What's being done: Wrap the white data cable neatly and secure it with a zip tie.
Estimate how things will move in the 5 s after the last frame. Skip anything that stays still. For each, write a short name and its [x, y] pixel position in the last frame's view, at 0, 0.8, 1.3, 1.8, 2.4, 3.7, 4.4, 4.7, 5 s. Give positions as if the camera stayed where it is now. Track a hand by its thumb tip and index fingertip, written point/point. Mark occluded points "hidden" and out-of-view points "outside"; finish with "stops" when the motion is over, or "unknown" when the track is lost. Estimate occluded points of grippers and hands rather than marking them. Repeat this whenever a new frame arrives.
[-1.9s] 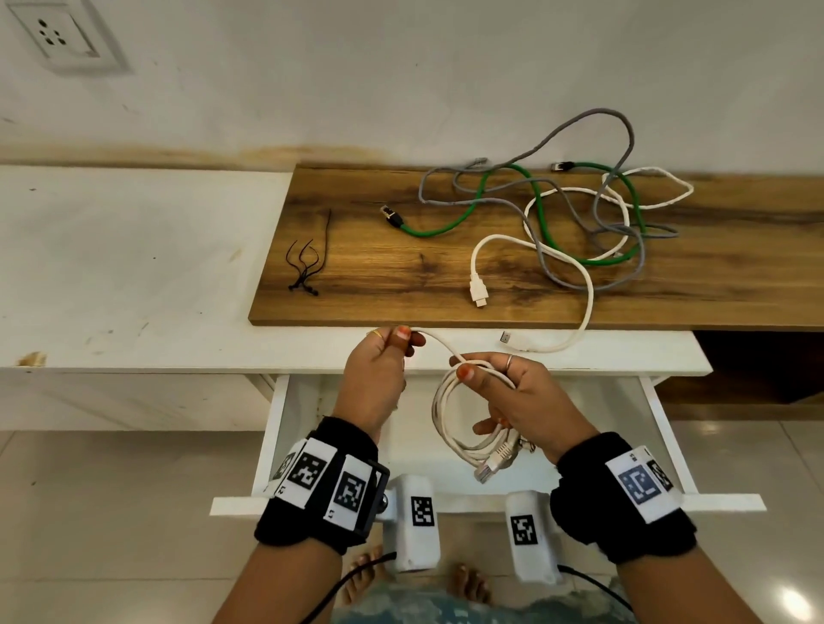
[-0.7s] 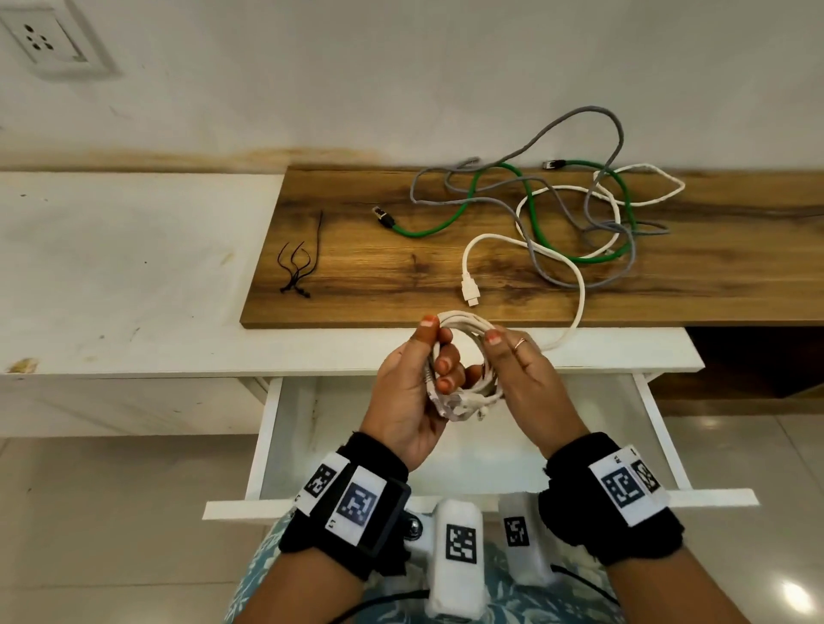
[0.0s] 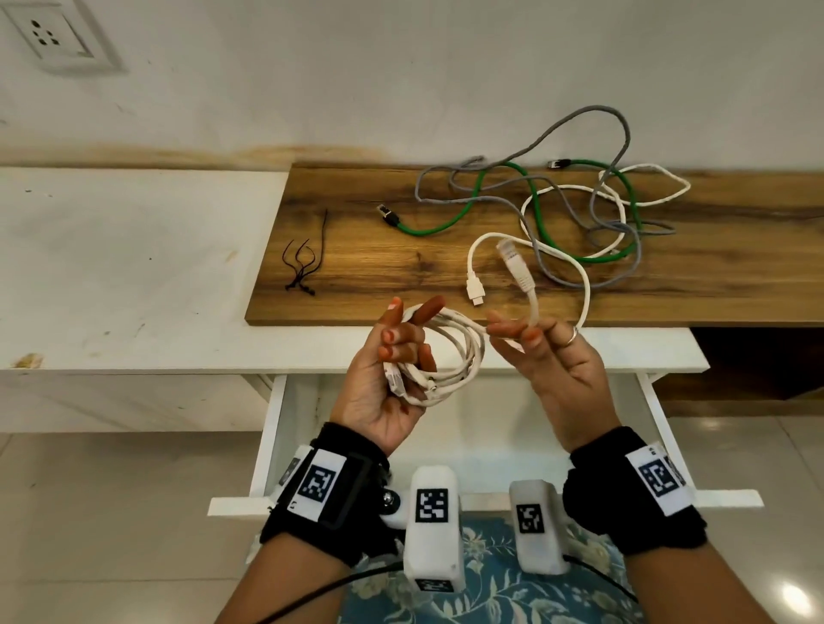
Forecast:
coiled white Ethernet cable: [440, 352] [433, 367] [442, 359] [451, 360] [444, 371] [511, 384] [499, 392] [502, 400] [498, 399]
left hand: [406, 305]/[446, 301] [396, 304]/[447, 306] [445, 317]/[476, 314] [416, 307]/[442, 332] [434, 326]/[418, 355] [463, 402]/[470, 378] [457, 352]/[463, 369] [476, 377]/[476, 372] [460, 369]/[475, 374]
right hand: [533, 333]/[506, 327] [473, 372]/[459, 370] [446, 371]/[442, 360] [491, 321]/[478, 288] [486, 337]/[445, 328] [546, 302]/[514, 333] [497, 322]/[481, 333] [490, 328]/[471, 338] [495, 325]/[477, 344]

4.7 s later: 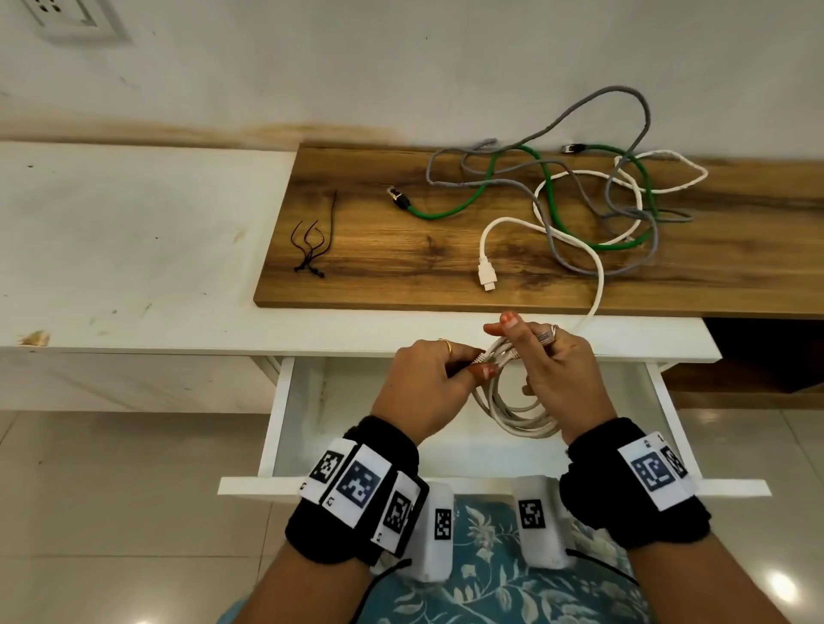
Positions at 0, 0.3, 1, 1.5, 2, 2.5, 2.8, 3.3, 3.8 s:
coiled white Ethernet cable: [518, 386] [513, 385] [522, 386] [446, 383] [282, 342] [256, 340] [263, 338] [257, 327] [371, 338]
black zip tie: [331, 232] [331, 232] [331, 232] [331, 232] [331, 232] [328, 224] [331, 250] [321, 211] [457, 325]
left hand: [491, 363]/[491, 358] [475, 355]/[490, 360] [509, 344]/[519, 368] [406, 334]/[422, 362] [233, 313]/[250, 320] [210, 309]/[239, 325] [217, 307]/[247, 324] [215, 298]/[243, 318] [344, 297]/[361, 325]
right hand: [508, 313]/[487, 323] [512, 311]/[493, 330] [524, 288]/[494, 322] [452, 300]/[410, 332] [377, 250]/[367, 246] [328, 247]/[326, 247] [335, 240]/[336, 239] [316, 210]/[326, 209] [465, 332]/[453, 337]

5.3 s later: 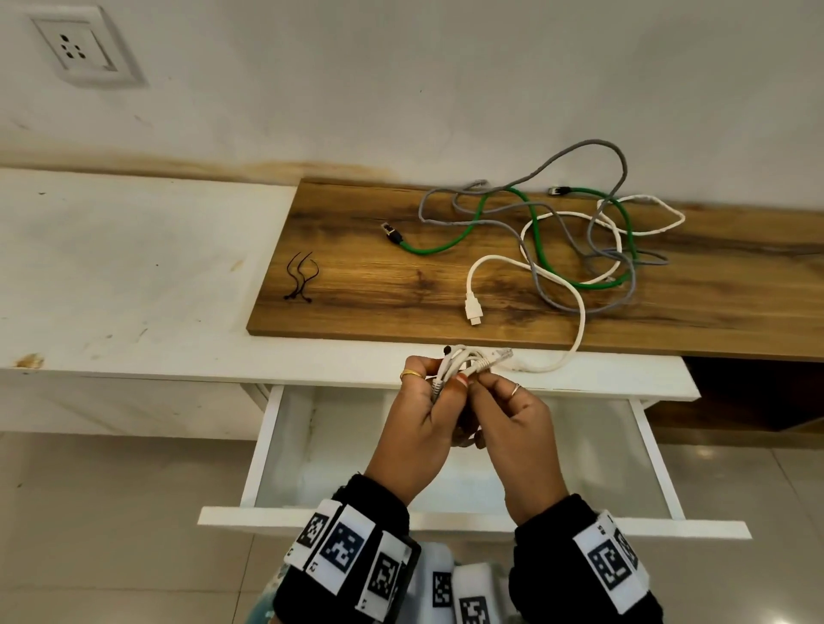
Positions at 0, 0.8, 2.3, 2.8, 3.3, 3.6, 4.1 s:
coiled white Ethernet cable: [460, 373] [431, 387] [466, 449] [464, 449] [462, 448] [455, 450] [455, 476]
black zip tie: [449, 355] [439, 373] [471, 406] [470, 405] [470, 404] [476, 414] [495, 393]
left hand: [461, 371]/[461, 367] [417, 358]/[419, 350] [464, 393]/[456, 402] [463, 391]/[458, 397] [464, 395]/[461, 399] [471, 400]/[469, 399] [477, 436]/[472, 436]
right hand: [469, 382]/[452, 387] [488, 410]/[458, 390] [481, 390]/[471, 401] [479, 387]/[472, 394] [479, 382]/[471, 391] [474, 377]/[463, 378] [514, 343]/[505, 337]

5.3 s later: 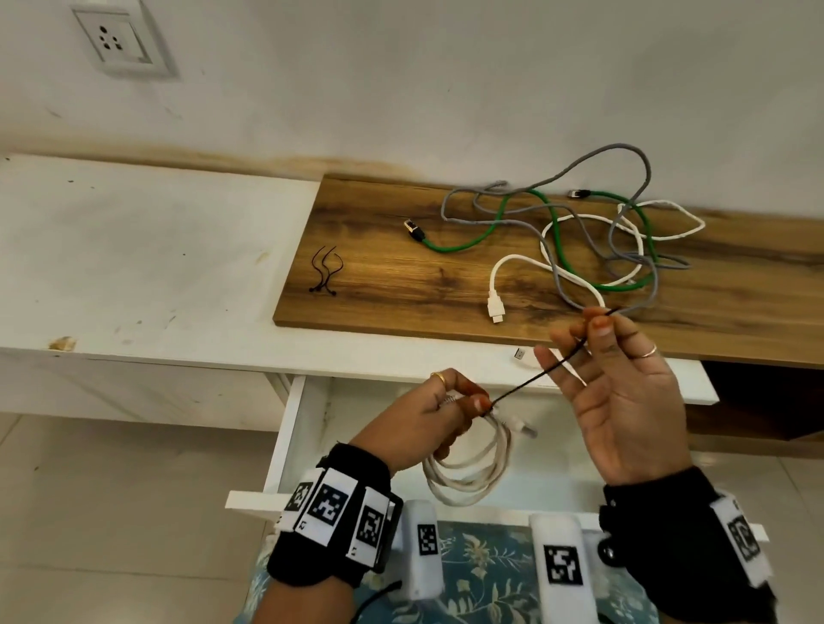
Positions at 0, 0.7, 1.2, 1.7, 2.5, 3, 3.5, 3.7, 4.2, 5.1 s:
coiled white Ethernet cable: [469, 455] [464, 457] [464, 437] [464, 427] [475, 440] [477, 436] [481, 464] [480, 469] [478, 469] [474, 456]
black zip tie: [533, 378] [533, 386] [502, 393] [479, 396] [480, 447] [473, 426] [499, 418] [506, 405] [504, 390] [477, 443]
left hand: [486, 398]/[487, 402] [501, 429]/[501, 412] [479, 395]/[486, 392] [470, 388]/[482, 371] [486, 401]/[496, 378] [480, 392]/[492, 370] [501, 426]/[489, 379] [503, 434]/[483, 384] [497, 430]/[490, 420] [485, 423]/[491, 419]
right hand: [594, 325]/[586, 318] [586, 329]/[574, 323] [522, 373]/[500, 363] [510, 376]/[495, 370] [487, 394]/[478, 405] [489, 392]/[474, 408] [496, 413]/[485, 403] [494, 415]/[486, 419] [489, 412]/[483, 421] [496, 411]/[478, 403]

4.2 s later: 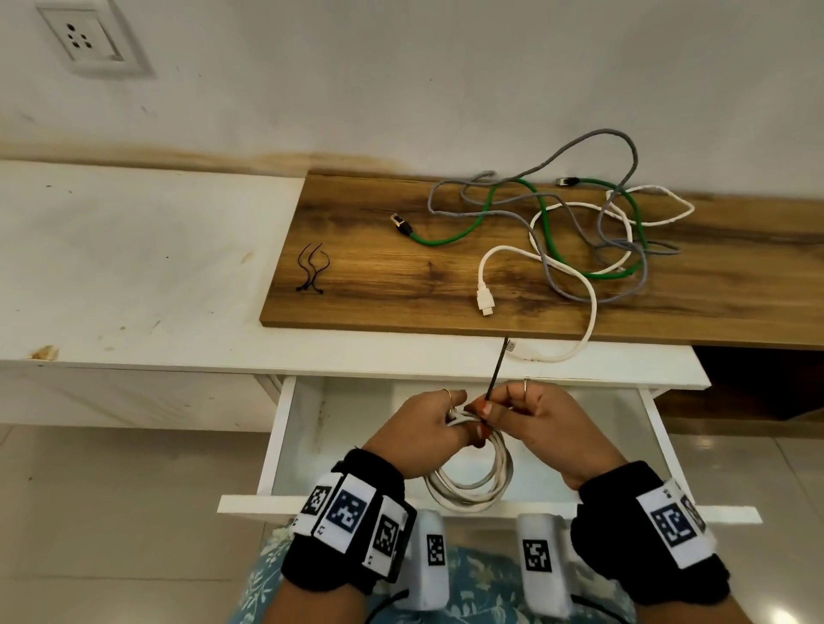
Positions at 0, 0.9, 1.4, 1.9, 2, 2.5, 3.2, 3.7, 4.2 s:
coiled white Ethernet cable: [469, 463] [464, 451] [475, 444] [473, 446] [467, 448] [462, 445] [457, 446] [458, 455] [463, 466]
black zip tie: [493, 383] [467, 438] [477, 423] [486, 405] [485, 405] [484, 396] [475, 403] [463, 411] [452, 416]
left hand: [487, 423]/[480, 413] [474, 417]/[480, 412] [486, 408]/[499, 390] [478, 406]/[498, 386] [479, 411]/[491, 391] [485, 400]/[472, 393] [476, 403]/[470, 394] [468, 425]/[467, 413] [457, 423]/[460, 428]
right hand: [478, 405]/[473, 415] [485, 404]/[466, 398] [487, 404]/[477, 417] [470, 431]/[460, 426] [465, 427]/[462, 422] [482, 391]/[469, 381] [489, 390]/[466, 392] [467, 418]/[459, 397] [449, 431]/[459, 392]

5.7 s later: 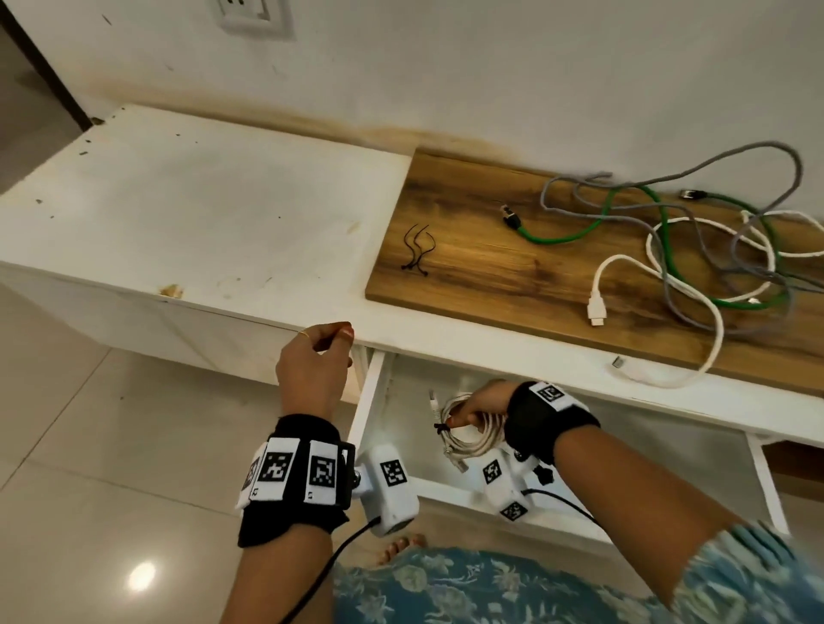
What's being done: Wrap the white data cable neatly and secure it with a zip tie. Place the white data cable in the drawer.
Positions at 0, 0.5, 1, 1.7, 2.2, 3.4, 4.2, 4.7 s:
coiled white Ethernet cable: [469, 427] [425, 424] [412, 445] [386, 473] [396, 483] hidden [428, 489] [428, 489]
black zip tie: [442, 427] [414, 431] [401, 453] hidden hidden hidden [426, 485] [426, 485]
white HDMI cable: [695, 286] [695, 286] [695, 286] [695, 286] [695, 286] [695, 286] [681, 279] [661, 282]
left hand: [345, 325]/[349, 322] [335, 330]/[338, 327] [341, 334]/[343, 331] [335, 335]/[336, 333] [332, 330]/[329, 328] [519, 328]/[522, 316] [656, 383]/[645, 416] [630, 405]/[648, 393]
right hand: [457, 424]/[471, 421] [415, 429]/[426, 430] [411, 456]/[425, 456] [380, 481]/[397, 467] [400, 492]/[417, 480] [638, 382]/[647, 368] [614, 475]/[595, 484] [703, 460]/[658, 462]

